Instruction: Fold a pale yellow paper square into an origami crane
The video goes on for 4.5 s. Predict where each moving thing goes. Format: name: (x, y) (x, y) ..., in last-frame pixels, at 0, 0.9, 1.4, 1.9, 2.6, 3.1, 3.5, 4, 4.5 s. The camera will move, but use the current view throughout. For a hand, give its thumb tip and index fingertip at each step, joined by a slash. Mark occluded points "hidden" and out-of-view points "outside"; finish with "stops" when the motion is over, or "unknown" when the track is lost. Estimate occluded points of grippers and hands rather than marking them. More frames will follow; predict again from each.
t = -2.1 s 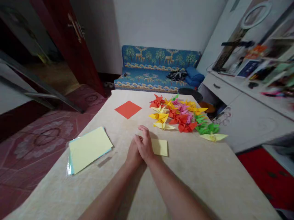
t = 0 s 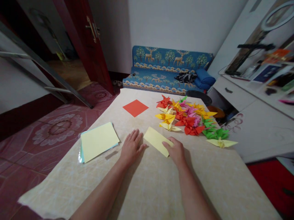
folded pale yellow origami paper: (159, 142) (154, 138) (161, 142) stops
left hand: (145, 145)/(143, 134) (153, 134)/(154, 132) (158, 137)/(162, 139) stops
right hand: (164, 142)/(165, 142) (166, 144)/(159, 135) (162, 141)/(162, 141) (163, 141)/(162, 141) (162, 141)/(162, 142) (168, 139)/(168, 141) (168, 139)/(168, 140) (169, 139)/(170, 142) (169, 139)/(170, 142)

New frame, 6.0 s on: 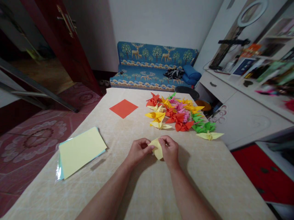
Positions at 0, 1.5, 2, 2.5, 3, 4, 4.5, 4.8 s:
folded pale yellow origami paper: (157, 149) (157, 146) (157, 157) (147, 134) (151, 136) (149, 142) (156, 134) (156, 134)
left hand: (155, 146)/(151, 148) (160, 152)/(158, 151) (158, 156)/(151, 165) (150, 139)/(148, 148) (153, 141)/(150, 151) (134, 133)/(137, 143) (146, 139)/(146, 140) (148, 141)/(147, 139)
right hand: (161, 138)/(159, 141) (165, 138)/(163, 141) (158, 142)/(158, 146) (154, 139)/(153, 141) (155, 139)/(155, 147) (154, 144)/(155, 150) (157, 138)/(157, 145) (157, 139)/(156, 144)

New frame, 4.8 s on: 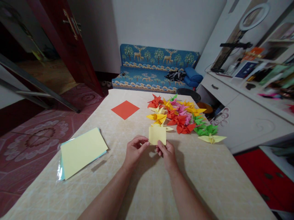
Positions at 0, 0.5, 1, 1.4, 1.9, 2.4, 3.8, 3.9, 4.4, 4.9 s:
folded pale yellow origami paper: (158, 136) (157, 137) (154, 137) (148, 137) (149, 141) (152, 146) (152, 140) (153, 140) (142, 133) (148, 135)
left hand: (149, 143)/(149, 141) (150, 143)/(150, 143) (146, 145)/(151, 141) (143, 144)/(145, 134) (144, 143)/(145, 140) (153, 152)/(142, 127) (153, 145)/(151, 152) (153, 145)/(151, 155) (146, 140)/(144, 150) (149, 142)/(149, 153)
right hand: (158, 141)/(157, 146) (155, 142)/(155, 148) (159, 144)/(159, 134) (163, 143)/(158, 145) (162, 149)/(154, 150) (162, 149)/(155, 148) (150, 145)/(151, 142) (149, 145)/(150, 144) (168, 138)/(166, 148) (150, 143)/(148, 148)

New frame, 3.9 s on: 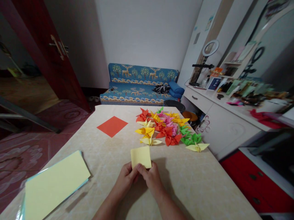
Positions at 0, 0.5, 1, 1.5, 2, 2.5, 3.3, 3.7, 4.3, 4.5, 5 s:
folded pale yellow origami paper: (141, 158) (129, 151) (136, 152) (134, 152) (140, 155) (139, 156) (144, 167) (145, 186) (145, 193) (147, 177) (143, 155)
left hand: (141, 164)/(140, 175) (133, 159)/(132, 170) (137, 161)/(137, 174) (137, 160)/(136, 168) (118, 155)/(122, 156) (137, 161)/(137, 166) (153, 181)/(153, 179) (139, 166)/(141, 176) (146, 175)/(146, 184) (142, 165)/(142, 174) (139, 161)/(138, 156)
right hand: (137, 164)/(138, 162) (156, 153)/(155, 164) (137, 161)/(136, 167) (139, 165)/(141, 173) (142, 167)/(146, 172) (139, 164)/(136, 167) (152, 155)/(152, 162) (142, 165)/(149, 174) (142, 168)/(148, 176) (150, 158)/(155, 167) (153, 154)/(151, 159)

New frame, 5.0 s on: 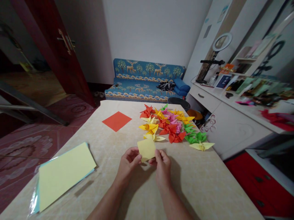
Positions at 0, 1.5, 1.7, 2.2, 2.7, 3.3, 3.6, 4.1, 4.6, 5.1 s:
folded pale yellow origami paper: (147, 150) (150, 146) (149, 146) (149, 146) (146, 149) (143, 149) (141, 150) (139, 161) (137, 166) (137, 166)
left hand: (143, 155)/(142, 151) (140, 154)/(140, 152) (141, 155)/(142, 153) (140, 155)/(142, 153) (141, 156)/(144, 154) (137, 162)/(142, 149) (135, 158)/(136, 145) (135, 168)/(136, 173) (139, 192)/(145, 174) (133, 189)/(140, 182)
right hand: (157, 149)/(154, 154) (156, 149)/(157, 151) (155, 150)/(156, 150) (154, 150)/(155, 151) (151, 152)/(152, 153) (155, 158)/(148, 157) (156, 158)/(146, 156) (156, 168)/(144, 170) (150, 167)/(146, 169) (148, 162)/(147, 160)

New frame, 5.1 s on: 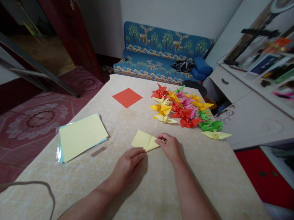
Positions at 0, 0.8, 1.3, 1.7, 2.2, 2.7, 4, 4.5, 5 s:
left hand: (143, 160)/(149, 156) (144, 160)/(150, 155) (144, 159)/(150, 156) (144, 158)/(150, 155) (144, 158)/(150, 154) (144, 158)/(150, 154) (150, 159)/(153, 151) (149, 159)/(154, 149) (146, 167)/(152, 158)

